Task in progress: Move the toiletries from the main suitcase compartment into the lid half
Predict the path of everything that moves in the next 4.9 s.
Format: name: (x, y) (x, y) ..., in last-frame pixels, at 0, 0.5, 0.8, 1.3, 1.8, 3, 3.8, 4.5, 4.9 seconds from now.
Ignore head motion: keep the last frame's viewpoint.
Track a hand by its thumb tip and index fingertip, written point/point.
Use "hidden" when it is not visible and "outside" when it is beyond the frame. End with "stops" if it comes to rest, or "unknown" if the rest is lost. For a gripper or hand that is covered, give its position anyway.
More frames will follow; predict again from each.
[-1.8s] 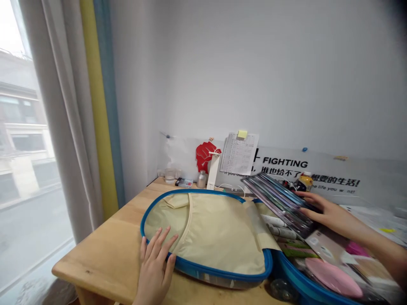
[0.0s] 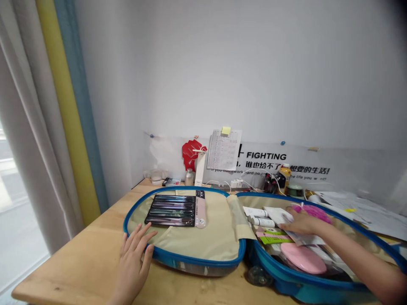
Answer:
white wipes packet: (277, 215) (277, 215) (238, 216) (159, 217) (151, 225) (162, 229) stops
small white bottle: (265, 222) (265, 222) (265, 222) (265, 222) (265, 222) (263, 221) (176, 208) (171, 217) (171, 217)
magenta bath pouf: (314, 214) (314, 214) (314, 214) (314, 214) (314, 214) (314, 214) (314, 214) (297, 221) (297, 211)
left hand: (148, 244)/(155, 234) (149, 244)/(156, 234) (150, 243)/(157, 232) (149, 242)/(153, 222) (150, 247)/(152, 227) stops

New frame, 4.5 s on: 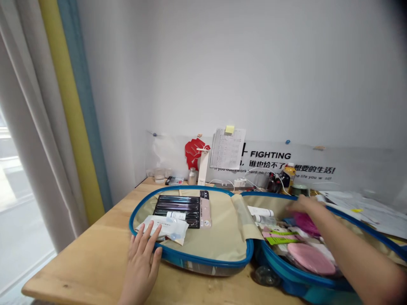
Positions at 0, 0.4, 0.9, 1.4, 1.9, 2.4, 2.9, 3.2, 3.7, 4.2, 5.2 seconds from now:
magenta bath pouf: (307, 222) (305, 212) (175, 195) (149, 208) stops
lime green comb: (281, 241) (281, 241) (281, 241) (281, 241) (281, 241) (281, 241) (279, 236) (257, 202) (197, 236) (203, 232) (203, 232)
right hand: (270, 195)/(275, 190) (285, 186)/(291, 185) (178, 188)/(182, 184) (151, 199)/(154, 193) (253, 198)/(258, 201) (286, 244)/(278, 237) (288, 238)/(285, 239) (261, 204)/(254, 203) (199, 235)/(198, 232) (254, 205)/(254, 207) (283, 231)/(285, 234)

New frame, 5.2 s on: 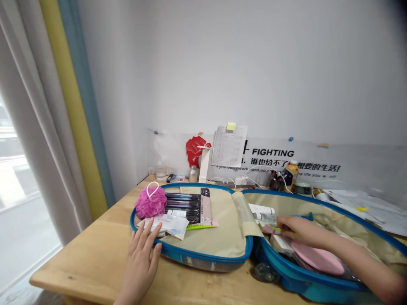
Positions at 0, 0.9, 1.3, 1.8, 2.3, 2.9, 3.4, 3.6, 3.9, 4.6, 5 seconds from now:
slim pink sachet: (273, 230) (198, 230) stops
pink sachet with green comb: (268, 228) (268, 228) (268, 228) (269, 228) (279, 199) (207, 221) (201, 231) (201, 230) (202, 228) stops
small white bottle: (266, 217) (266, 217) (266, 217) (266, 217) (266, 217) (266, 217) (266, 217) (266, 217) (266, 217) (262, 217) (243, 187)
right hand: (284, 229)/(285, 232) (200, 236)/(200, 230) (232, 204)/(227, 203) (270, 231)/(270, 227) (273, 187)/(274, 186) (217, 214)/(216, 213) (210, 236)/(204, 233) (208, 242)/(202, 233) (211, 225)/(206, 222) (261, 220)/(263, 217) (245, 196)/(242, 193)

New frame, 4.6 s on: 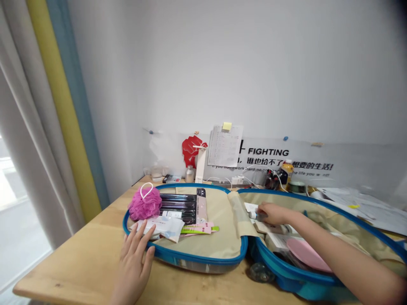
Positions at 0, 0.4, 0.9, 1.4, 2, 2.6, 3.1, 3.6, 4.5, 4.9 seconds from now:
small white bottle: (257, 216) (238, 186) (176, 204) (171, 207) stops
white squeeze tube: (252, 208) (252, 208) (252, 208) (253, 208) (254, 208) (198, 188) (171, 199) stops
cream lotion bottle: (267, 227) (267, 227) (267, 227) (267, 227) (267, 227) (267, 227) (267, 227) (267, 227) (266, 206) (183, 212)
right hand: (256, 219)/(259, 216) (240, 196)/(238, 193) (177, 210)/(180, 204) (207, 189)/(210, 186) (255, 212)/(255, 208) (201, 194)/(203, 189) (173, 202)/(176, 197) unknown

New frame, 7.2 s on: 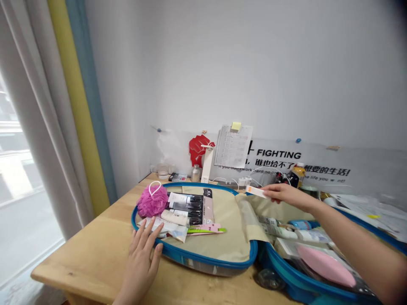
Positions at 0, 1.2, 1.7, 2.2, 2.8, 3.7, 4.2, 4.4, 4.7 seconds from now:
pink sponge in clear wrapper: (326, 265) (323, 264) (312, 254) (277, 202) (210, 206) stops
long white carton: (289, 249) (289, 249) (289, 249) (289, 249) (289, 249) (304, 252) (300, 231) (259, 190) (190, 181)

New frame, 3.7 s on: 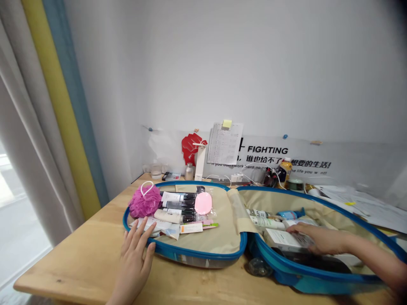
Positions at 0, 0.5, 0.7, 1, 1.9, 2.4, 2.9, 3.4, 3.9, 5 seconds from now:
long white carton: (288, 240) (285, 220) (247, 185) (182, 179) (176, 187) stops
tall black bottle: (317, 261) (317, 261) (317, 261) hidden hidden (299, 257) (285, 210) (173, 231) hidden (177, 235)
left hand: (149, 241)/(154, 224) (150, 241)/(155, 224) (150, 241)/(155, 223) (150, 241)/(155, 224) (150, 241)/(155, 224) (149, 241)/(154, 224) (150, 240)/(150, 220) (153, 241)/(143, 222) (170, 235)/(177, 218) (167, 238)/(175, 223)
right hand: (314, 243)/(287, 232) (306, 224)/(286, 215) (262, 188)/(252, 179) (189, 183)/(191, 176) (208, 197)/(203, 193) (317, 265)/(291, 248) (280, 212)/(267, 199) (171, 238)/(168, 216) unknown

